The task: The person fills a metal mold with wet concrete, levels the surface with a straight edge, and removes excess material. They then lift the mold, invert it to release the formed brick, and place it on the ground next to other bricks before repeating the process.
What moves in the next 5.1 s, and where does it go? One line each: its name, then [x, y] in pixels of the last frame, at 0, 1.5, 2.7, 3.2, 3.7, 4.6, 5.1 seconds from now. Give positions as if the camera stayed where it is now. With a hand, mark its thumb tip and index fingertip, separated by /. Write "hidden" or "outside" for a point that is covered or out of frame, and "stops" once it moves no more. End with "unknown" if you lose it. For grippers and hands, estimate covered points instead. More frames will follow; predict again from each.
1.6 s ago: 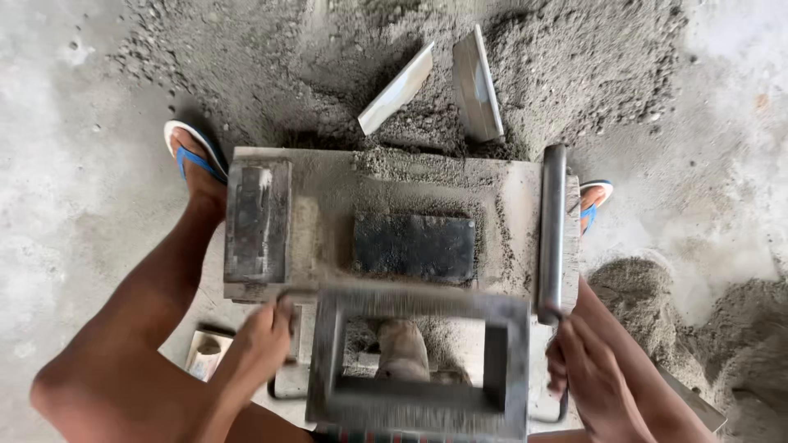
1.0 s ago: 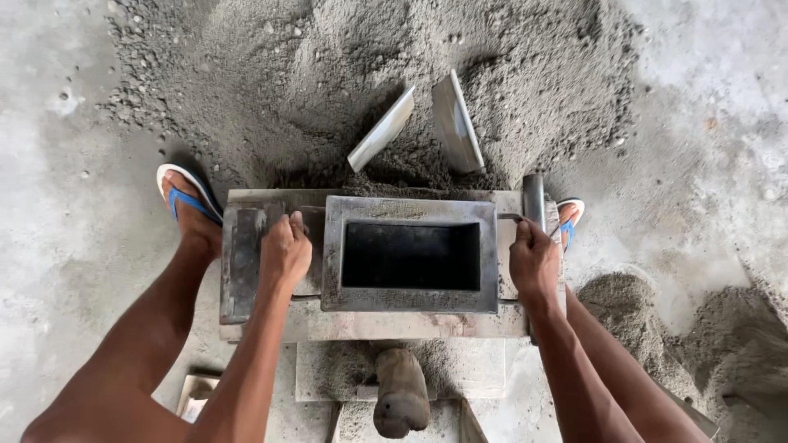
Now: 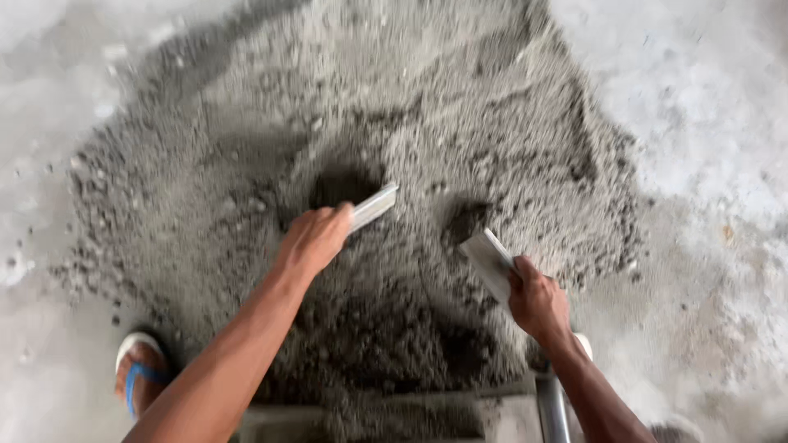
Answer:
flat metal scraper plate: [367, 209] [326, 353] [355, 434] [268, 380] outside outside outside
flat metal scraper plate: [491, 265] [520, 358] outside [413, 401] outside outside outside
left hand: [351, 235]/[349, 232] outside/[316, 412] outside [247, 432]/[242, 392] outside outside outside
right hand: [507, 284]/[510, 279] [505, 418]/[500, 389] outside [419, 397]/[420, 397] outside outside outside

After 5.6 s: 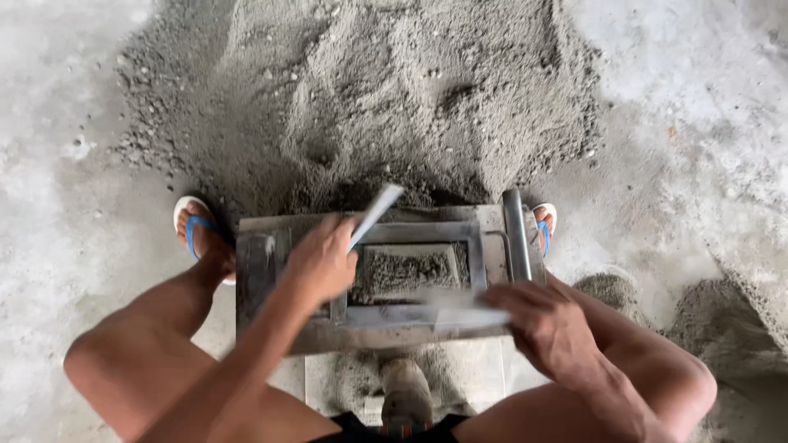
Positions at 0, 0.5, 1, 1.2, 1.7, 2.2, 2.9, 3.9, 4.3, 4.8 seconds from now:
rectangular metal mold with handles: [409, 274] [409, 274] [409, 274] [409, 274] [408, 261] [399, 263] [404, 256] stops
flat metal scraper plate: [369, 219] [283, 238] [371, 122] [395, 128] [390, 140] stops
flat metal scraper plate: [461, 309] [562, 266] [460, 126] [433, 111] [447, 128] stops
wooden tamper block with handle: hidden hidden hidden hidden hidden hidden [166, 431] [207, 274] [439, 240] [429, 247]
steel pipe: [517, 258] [517, 258] [517, 258] [517, 258] [517, 258] [517, 258] [517, 258] [527, 253] [530, 251] [568, 227]
left hand: [354, 261]/[358, 223] [282, 283]/[272, 257] [363, 134]/[363, 123] [389, 154]/[381, 145] [306, 249]/[302, 254] [298, 253]/[295, 262] [155, 333]/[133, 314] [264, 282]/[242, 247] [476, 270]/[449, 231] [471, 277]/[449, 238]
right hand: [504, 325]/[482, 309] [565, 284]/[578, 294] [461, 136]/[471, 136] [440, 139]/[453, 129] [507, 245]/[500, 242] [500, 251]/[494, 247] [128, 305]/[144, 300] [456, 202]/[453, 224] [510, 237]/[536, 235] [561, 211]/[553, 228]

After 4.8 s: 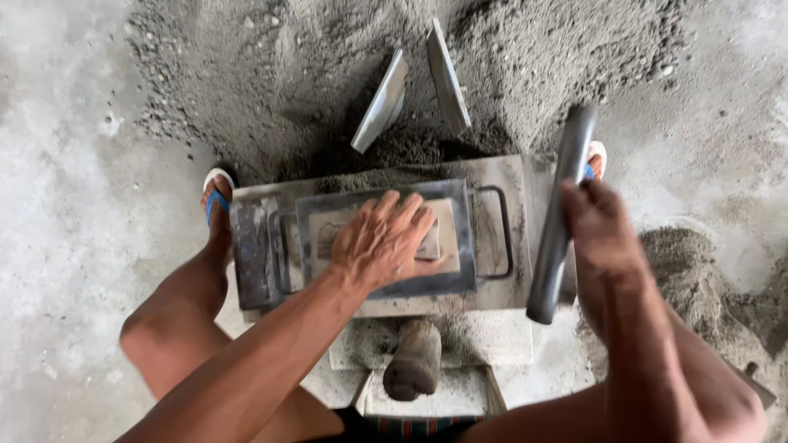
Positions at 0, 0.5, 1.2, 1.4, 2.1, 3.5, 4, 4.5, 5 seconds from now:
wooden tamper block with handle: [385, 242] [375, 251] [386, 236] [375, 241] [378, 240] [351, 231] [181, 383] [259, 381] [259, 381]
steel pipe: [560, 214] [391, 340] [449, 250] [372, 316] [404, 294] [491, 257] stops
left hand: [443, 273]/[417, 229] [329, 319]/[320, 236] [330, 306]/[321, 234] [325, 301]/[320, 232] [343, 302]/[322, 232] [354, 293]/[339, 239] [175, 412]/[150, 381] [81, 338]/[63, 322] [385, 270]/[408, 236]
right hand: [555, 191]/[549, 211] [364, 314]/[366, 337] [370, 303]/[366, 307] [356, 296]/[344, 338] [374, 299]/[363, 317] [352, 286]/[322, 251] [147, 405]/[125, 390] [33, 398]/[14, 383] [402, 231]/[416, 189]

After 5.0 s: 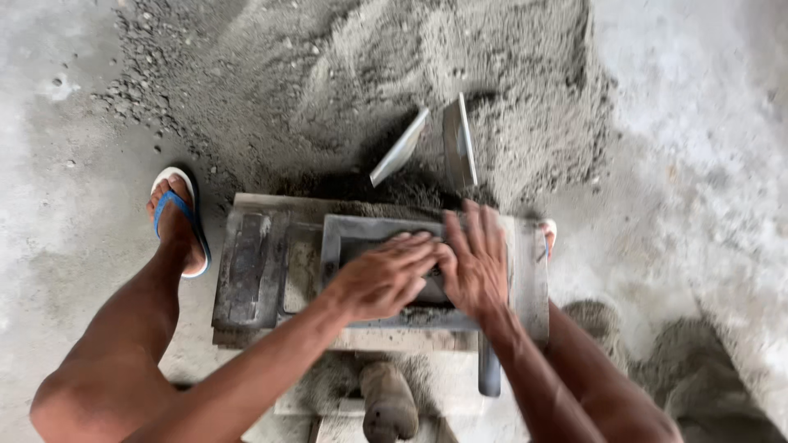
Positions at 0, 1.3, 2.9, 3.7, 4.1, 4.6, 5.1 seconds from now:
rectangular steel trowel: hidden outside [566, 348] [451, 306] [506, 263] [443, 239] [398, 273]
left hand: [425, 287]/[442, 260] outside/[689, 439] [370, 269]/[368, 232] [355, 268]/[357, 232] [362, 265]/[362, 230] [358, 261]/[359, 227] [292, 267]/[300, 228]
right hand: [442, 254]/[451, 220] outside [511, 348]/[527, 343] [454, 304]/[502, 276] [507, 271]/[523, 266] [460, 248]/[462, 233] [404, 275]/[424, 275]

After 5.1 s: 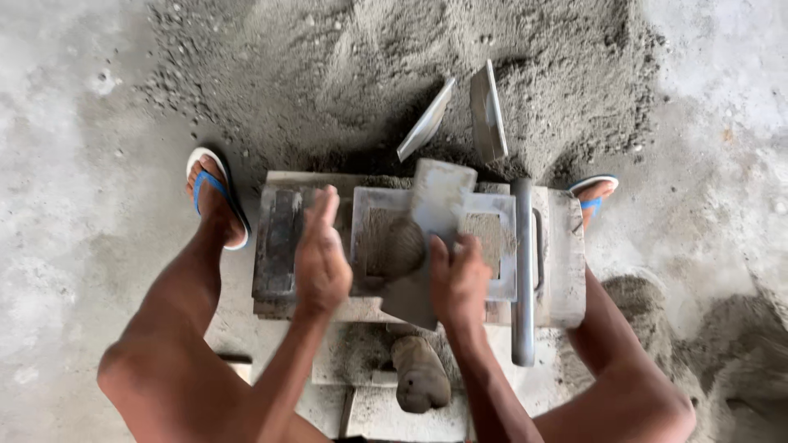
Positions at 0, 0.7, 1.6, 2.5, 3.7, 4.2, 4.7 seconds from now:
rectangular steel trowel: [430, 244] [484, 265] [489, 268] [501, 237] hidden hidden hidden
dark metal press plate with handle: [280, 244] [280, 244] [280, 244] [280, 244] [280, 244] [276, 245] [333, 222]
left hand: [329, 239]/[334, 203] [391, 237]/[392, 203] [398, 235]/[394, 200] [467, 182]/[510, 174] [391, 227]/[391, 217] [300, 240]/[267, 241] [341, 206]/[329, 217]
right hand: [435, 248]/[455, 249] [486, 270]/[521, 247] [507, 265]/[523, 274] [516, 269]/[516, 261] [494, 263]/[487, 254] [485, 267]/[489, 251] [540, 285]/[558, 274]

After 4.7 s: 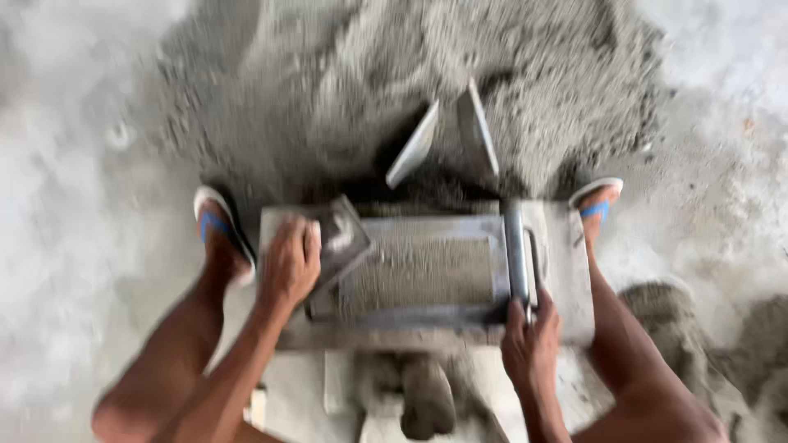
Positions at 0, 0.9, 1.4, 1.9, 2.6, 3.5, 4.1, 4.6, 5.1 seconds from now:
steel pipe: [518, 283] [524, 304] [522, 302] [526, 337] [448, 340] [449, 348] [433, 346] [443, 349] [446, 339]
dark metal press plate with handle: [323, 252] [430, 274] [431, 274] [426, 271] [406, 281] [409, 283] [406, 277] [413, 280] [415, 277]
left hand: [320, 241]/[310, 251] [452, 311]/[433, 269] [453, 309]/[434, 270] [455, 307]/[453, 250] [397, 338]/[384, 262] [402, 329]/[383, 257] [390, 333]/[377, 263] [392, 333]/[378, 263] [396, 327]/[381, 258]
right hand: [524, 314]/[546, 302] [545, 309]/[543, 304] [546, 305]/[545, 299] [544, 329]/[553, 309] [429, 315]/[422, 336] [427, 310]/[430, 337] [417, 305]/[409, 339] [419, 322]/[429, 338] [429, 322]/[435, 349]

